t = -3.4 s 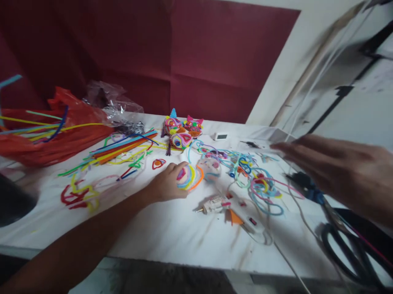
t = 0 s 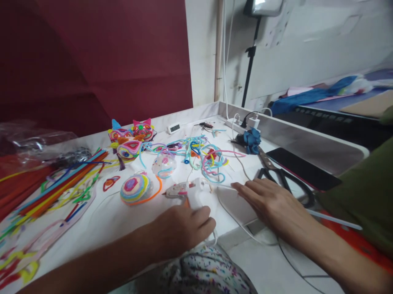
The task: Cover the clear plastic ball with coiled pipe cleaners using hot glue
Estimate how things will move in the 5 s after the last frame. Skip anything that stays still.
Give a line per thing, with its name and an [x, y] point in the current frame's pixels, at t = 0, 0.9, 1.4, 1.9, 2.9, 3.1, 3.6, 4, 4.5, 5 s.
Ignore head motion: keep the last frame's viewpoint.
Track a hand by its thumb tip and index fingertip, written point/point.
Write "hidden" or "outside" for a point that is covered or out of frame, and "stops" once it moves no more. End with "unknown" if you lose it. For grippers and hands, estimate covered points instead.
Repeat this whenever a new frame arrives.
white hot glue gun: [190, 194] [191, 191] [194, 190] [194, 190] [192, 192] [192, 191] [191, 193] [191, 190] [196, 182] [186, 182]
long translucent glue stick: [292, 207] [311, 205] [299, 202] [298, 188] [267, 196] [264, 196] [257, 207] [259, 207] [244, 187] [224, 178]
left hand: [203, 227]/[206, 227] [213, 238]/[216, 228] [213, 243]/[216, 234] [211, 246]/[216, 235] [207, 237]/[211, 229] [207, 236]/[210, 228] [211, 243]/[212, 231] [209, 241]/[212, 228] [139, 216]/[149, 208] [138, 206]/[134, 178]
right hand: [248, 190]/[233, 188] [255, 197]/[240, 187] [257, 192]/[231, 189] [248, 190]/[228, 191] [233, 189]/[217, 181] [230, 198]/[219, 190] [195, 213]/[205, 223] [187, 205]/[204, 214] [197, 194]/[200, 192] [187, 190]/[192, 197]

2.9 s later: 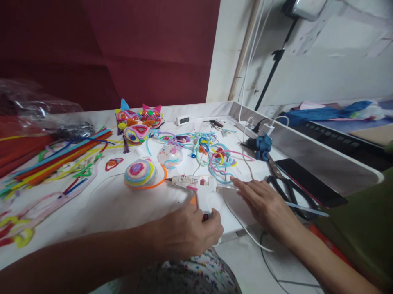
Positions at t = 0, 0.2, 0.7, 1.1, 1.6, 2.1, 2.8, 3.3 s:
white hot glue gun: [200, 185] [200, 185] [201, 186] [203, 183] [205, 177] [197, 174] [192, 179] [189, 183]
long translucent glue stick: [279, 202] [281, 201] [272, 211] [275, 211] [259, 189] [240, 176] [234, 178] [232, 182]
left hand: [211, 232]/[215, 224] [211, 231]/[214, 223] [216, 238]/[216, 227] [213, 235]/[217, 224] [146, 200]/[157, 195] [141, 191]/[139, 162] [142, 197]/[147, 166] [145, 194]/[147, 167]
right hand: [243, 190]/[227, 179] [241, 198]/[231, 188] [209, 207]/[212, 218] [202, 197]/[212, 209] [206, 188]/[207, 188] [197, 183]/[198, 190] [191, 189]/[197, 192] [188, 193]/[197, 201]

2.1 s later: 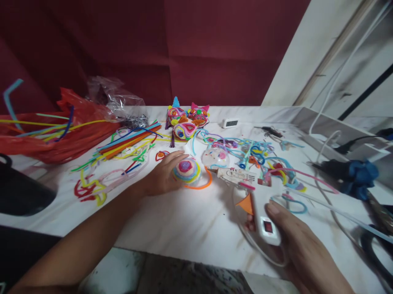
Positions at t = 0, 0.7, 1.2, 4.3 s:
white hot glue gun: [257, 188] [249, 191] [247, 196] [251, 210]
long translucent glue stick: [341, 213] [328, 213] [327, 217] [333, 246]
left hand: [187, 186]/[187, 157] [184, 192]/[193, 163] stops
right hand: [260, 199]/[253, 206] [251, 204]/[250, 208] [249, 209]/[252, 219] [238, 246]/[236, 216]

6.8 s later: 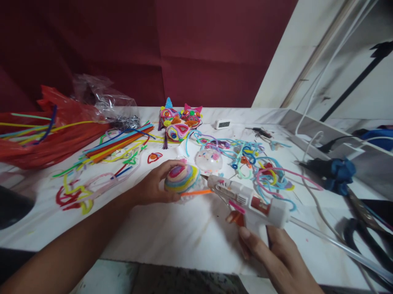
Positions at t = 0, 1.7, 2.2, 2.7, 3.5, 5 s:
plastic ball wrapped in colorful pipe cleaners: [182, 180] [183, 183] [179, 174] [167, 159] [162, 154] [174, 171]
white hot glue gun: [253, 206] [255, 209] [264, 202] [267, 178] [243, 166] hidden
long translucent glue stick: [341, 247] [348, 252] [358, 266] [382, 263] [194, 218] [190, 249]
orange pipe cleaner: [196, 193] [199, 201] [195, 190] [186, 164] [180, 156] [184, 175]
left hand: [181, 201]/[183, 167] [173, 206]/[185, 169] [172, 197]/[179, 162] [169, 170]/[167, 149] [167, 165]/[162, 145] [177, 187]/[174, 158]
right hand: [242, 229]/[239, 236] [245, 229]/[238, 229] [254, 221]/[259, 243] [260, 193]/[260, 198] [248, 182]/[248, 176] [195, 162]/[197, 168]

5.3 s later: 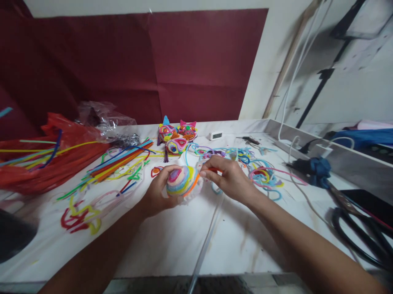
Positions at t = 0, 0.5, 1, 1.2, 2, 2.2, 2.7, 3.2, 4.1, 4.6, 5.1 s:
plastic ball wrapped in colorful pipe cleaners: [184, 183] [186, 187] [188, 196] [189, 200] [188, 208] [191, 202] [196, 186] [183, 184] [180, 187] [180, 189] [179, 185]
orange pipe cleaner: [193, 186] [196, 193] [198, 202] [199, 206] [195, 221] [202, 213] [205, 188] [197, 181] [194, 183] [193, 184] [189, 185]
left hand: [187, 197]/[181, 171] [185, 205]/[185, 175] [182, 217]/[188, 181] [181, 223]/[189, 185] [178, 233]/[192, 192] [180, 225]/[192, 181] [186, 201]/[187, 173] [193, 195]/[186, 172] [188, 196]/[185, 173] [187, 196]/[185, 175] [182, 194]/[182, 173]
right hand: [199, 171]/[202, 177] [203, 175]/[201, 178] [202, 182]/[206, 181] [205, 189]/[207, 187] [207, 200]/[191, 181] [208, 196]/[195, 180] [203, 185]/[206, 170] unknown

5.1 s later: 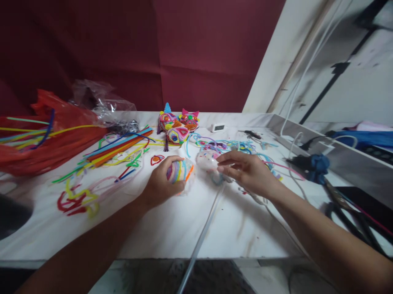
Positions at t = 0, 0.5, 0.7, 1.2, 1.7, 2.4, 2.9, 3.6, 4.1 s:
plastic ball wrapped in colorful pipe cleaners: [179, 173] [181, 174] [181, 174] [181, 174] [181, 174] [177, 169] [173, 165] [173, 167] [179, 171]
white hot glue gun: [238, 164] [238, 164] [238, 164] [237, 166] [238, 165] [241, 134] [248, 128] [255, 142] [233, 170]
long translucent glue stick: [201, 235] [201, 235] [201, 235] [203, 229] [222, 229] [221, 214] [239, 212] hidden hidden
orange pipe cleaner: [189, 174] [189, 175] [189, 175] [190, 175] [190, 174] [186, 169] [182, 165] [184, 168] [188, 171]
left hand: [182, 182]/[182, 162] [183, 180]/[183, 162] [183, 180]/[183, 162] [183, 181]/[183, 162] [183, 181]/[183, 162] [178, 176]/[177, 156] [173, 171]/[172, 154] [176, 174]/[176, 155] [179, 179]/[180, 157]
right hand: [216, 167]/[216, 164] [248, 185]/[243, 188] [248, 188]/[241, 182] [247, 186]/[241, 179] [253, 187]/[245, 172] [249, 151]/[248, 138] [242, 139]/[245, 133] [266, 163]/[257, 151] [260, 177]/[252, 185]

